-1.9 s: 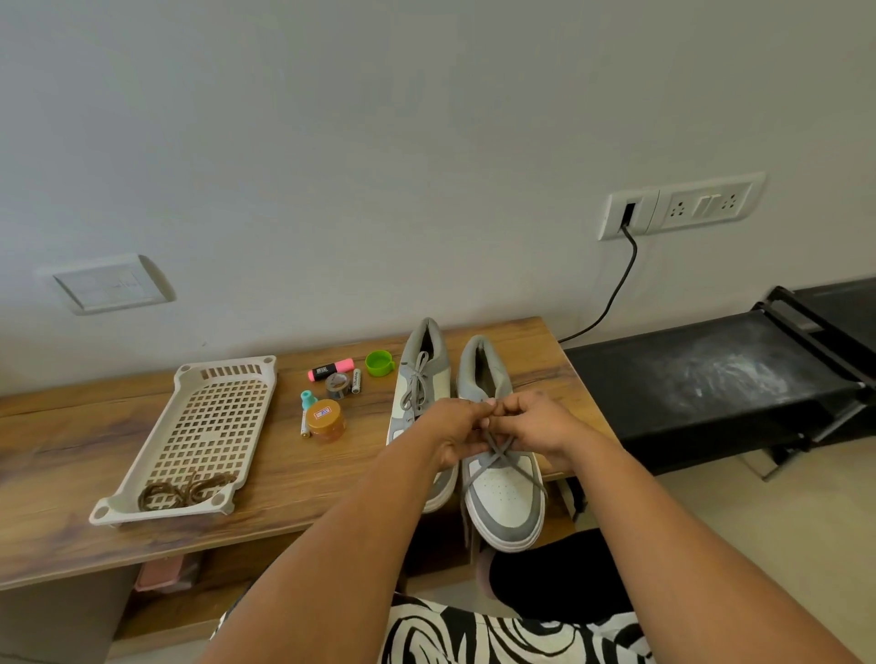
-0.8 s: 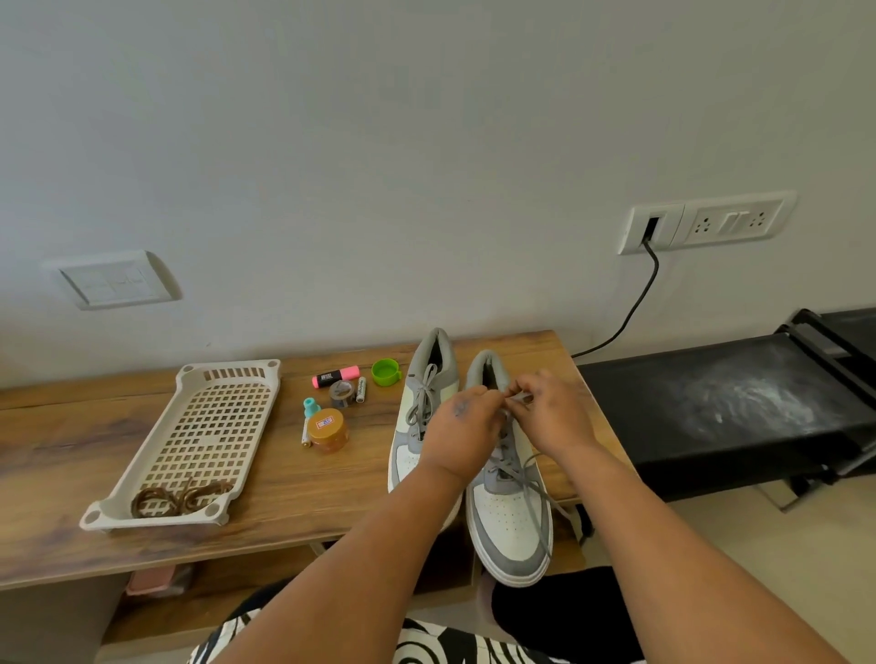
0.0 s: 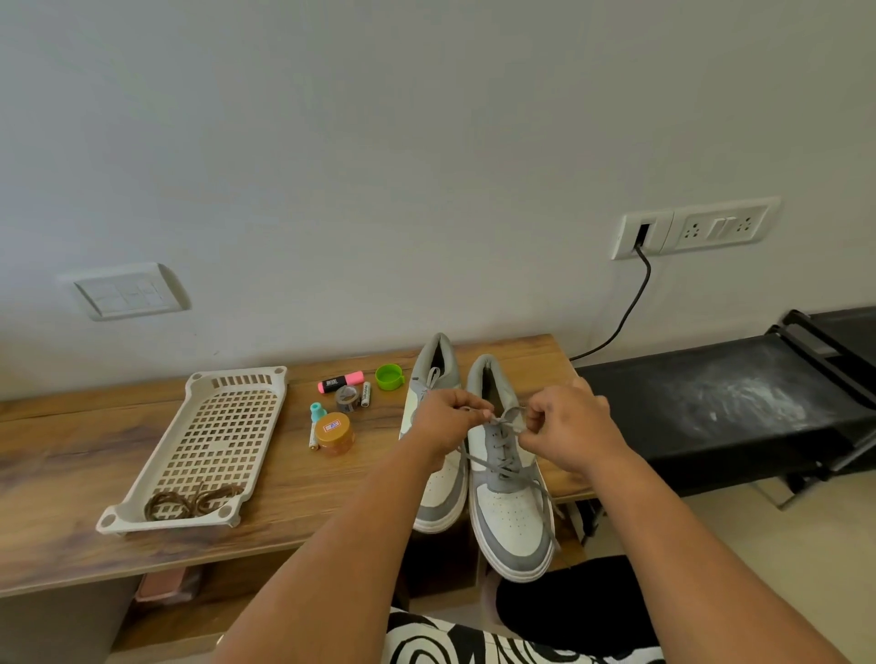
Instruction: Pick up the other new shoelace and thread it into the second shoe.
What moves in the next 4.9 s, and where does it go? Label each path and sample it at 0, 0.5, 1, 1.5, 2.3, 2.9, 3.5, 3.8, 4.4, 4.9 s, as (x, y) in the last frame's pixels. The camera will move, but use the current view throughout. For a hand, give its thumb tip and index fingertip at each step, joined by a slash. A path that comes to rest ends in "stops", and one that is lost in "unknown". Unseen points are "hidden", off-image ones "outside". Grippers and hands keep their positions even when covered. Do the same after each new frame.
left hand: (489, 413)/(491, 410) (431, 404)/(434, 386) (502, 417)/(500, 411) (512, 394)/(519, 422) (478, 395)/(494, 396) (504, 424)/(501, 415) (501, 423)/(498, 420) (503, 428)/(499, 418) (500, 422)/(497, 420) (495, 428)/(495, 422)
right hand: (519, 429)/(536, 435) (531, 431)/(540, 444) (536, 404)/(527, 414) (512, 404)/(527, 428) (542, 471)/(555, 475) (559, 349)/(553, 339) (594, 338)/(611, 311) (527, 389)/(521, 392) (503, 409)/(505, 405) (496, 412)/(505, 417)

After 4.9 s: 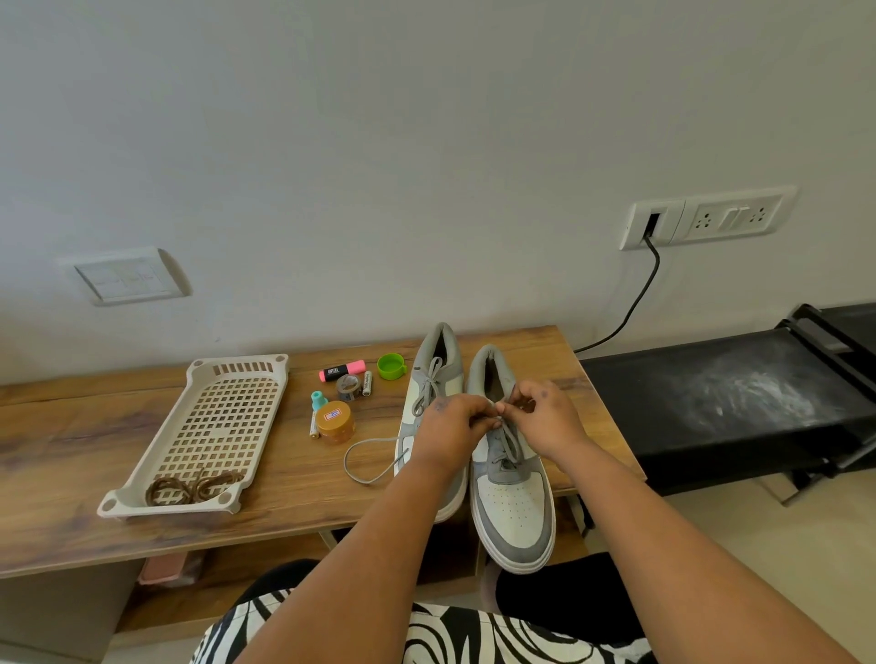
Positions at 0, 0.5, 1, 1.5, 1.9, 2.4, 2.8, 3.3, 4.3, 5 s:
right hand: (498, 403)/(507, 408) (513, 412)/(522, 408) (488, 420)/(505, 436) (517, 469)/(531, 469) (514, 478)/(530, 491) (497, 463)/(504, 465) (510, 428)/(513, 426) (506, 421)/(506, 436) (502, 410)/(488, 389) (517, 365)/(515, 368)

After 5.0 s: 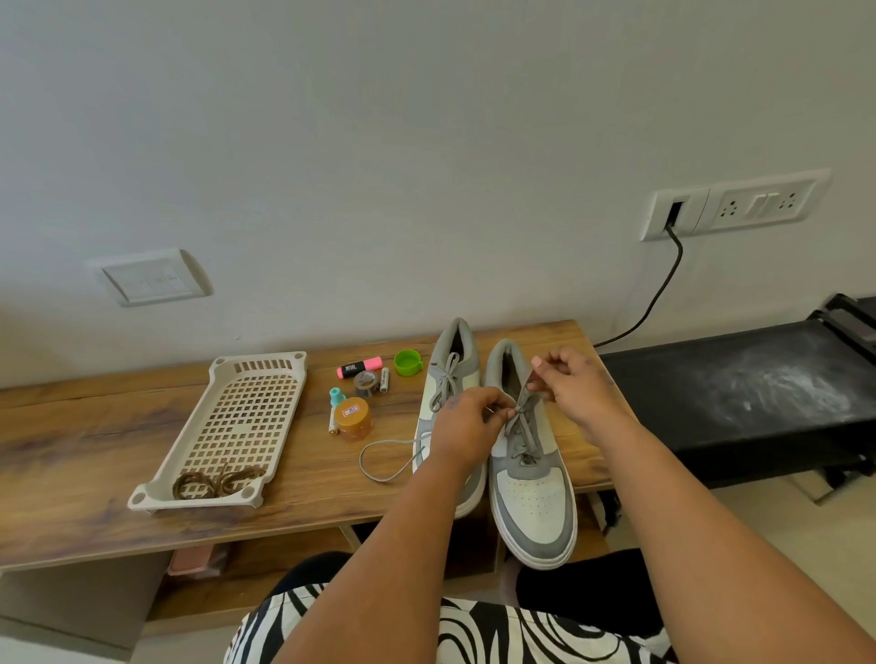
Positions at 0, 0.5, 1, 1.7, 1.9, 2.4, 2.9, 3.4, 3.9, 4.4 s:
left hand: (511, 409)/(513, 407) (511, 414)/(513, 411) (530, 421)/(512, 416) (509, 415)/(511, 417) (522, 406)/(514, 416) (514, 408)/(511, 414) (515, 410)/(512, 417) (516, 413)/(512, 416) (523, 437)/(512, 422) (522, 438)/(509, 423)
right hand: (535, 359)/(533, 362) (511, 393)/(513, 376) (531, 422)/(532, 422) (513, 420)/(516, 437) (516, 409)/(523, 438) (503, 427)/(530, 445) (520, 398)/(523, 393) (525, 379)/(529, 387) (529, 407)/(524, 395) (532, 399)/(517, 388)

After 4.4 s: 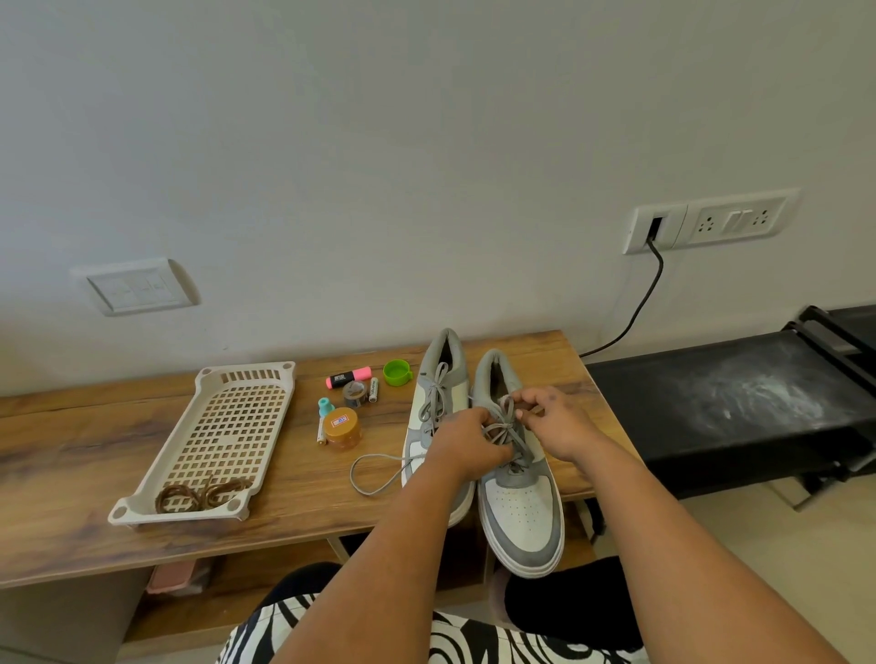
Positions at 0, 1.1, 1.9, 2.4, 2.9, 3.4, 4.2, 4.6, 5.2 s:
grey shoelace: (511, 434) (507, 430) (509, 430) (470, 435) (491, 444) (507, 427) stops
left hand: (510, 448)/(498, 432) (504, 424)/(498, 426) (505, 426)/(486, 436) (455, 388)/(470, 400) (437, 395)/(445, 383) (449, 371)/(406, 363) (507, 418)/(504, 414) (507, 416)/(501, 412) (505, 421)/(505, 418)
right hand: (520, 409)/(505, 398) (507, 413)/(492, 404) (527, 393)/(522, 380) (487, 441)/(472, 434) (519, 484)/(525, 505) (548, 385)/(532, 370) (516, 410)/(509, 403) (512, 407)/(508, 400) (516, 410)/(518, 355)

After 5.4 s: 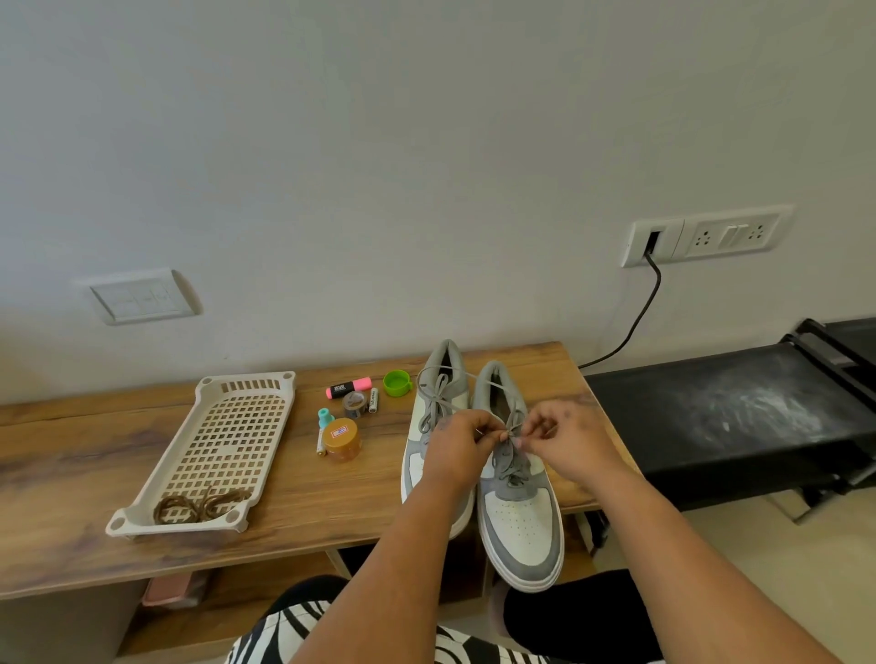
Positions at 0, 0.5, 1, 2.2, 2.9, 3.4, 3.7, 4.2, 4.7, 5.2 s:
left hand: (503, 434)/(504, 432) (502, 430)/(499, 430) (503, 433)/(502, 432) (505, 436)/(504, 423) (504, 437)/(505, 429) (504, 438)/(506, 436) (507, 437)/(505, 433) (501, 436)/(500, 434) (529, 454)/(505, 433) (510, 438)/(505, 435)
right hand: (516, 445)/(524, 433) (511, 447)/(519, 454) (524, 457)/(531, 467) (532, 432)/(534, 425) (512, 438)/(513, 449) (513, 436)/(515, 431) (507, 434)/(510, 428) (509, 424)/(497, 423) stops

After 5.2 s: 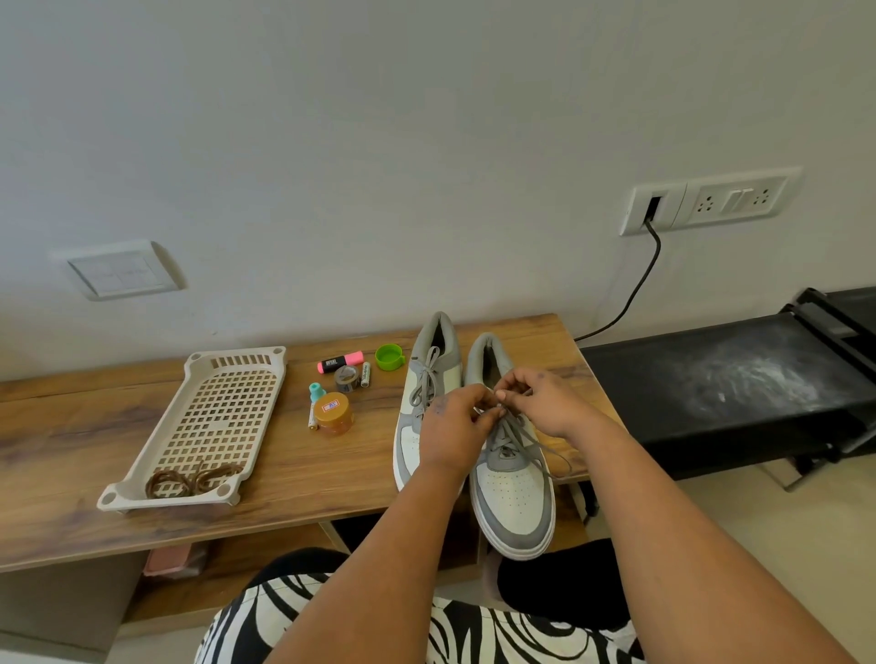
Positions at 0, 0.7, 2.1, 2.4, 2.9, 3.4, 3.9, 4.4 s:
right hand: (499, 391)/(495, 392) (618, 333)/(608, 335) (509, 383)/(503, 386) (505, 385)/(502, 392) (505, 381)/(493, 368) (504, 390)/(490, 385) (501, 394)/(491, 393) (518, 399)/(498, 382)

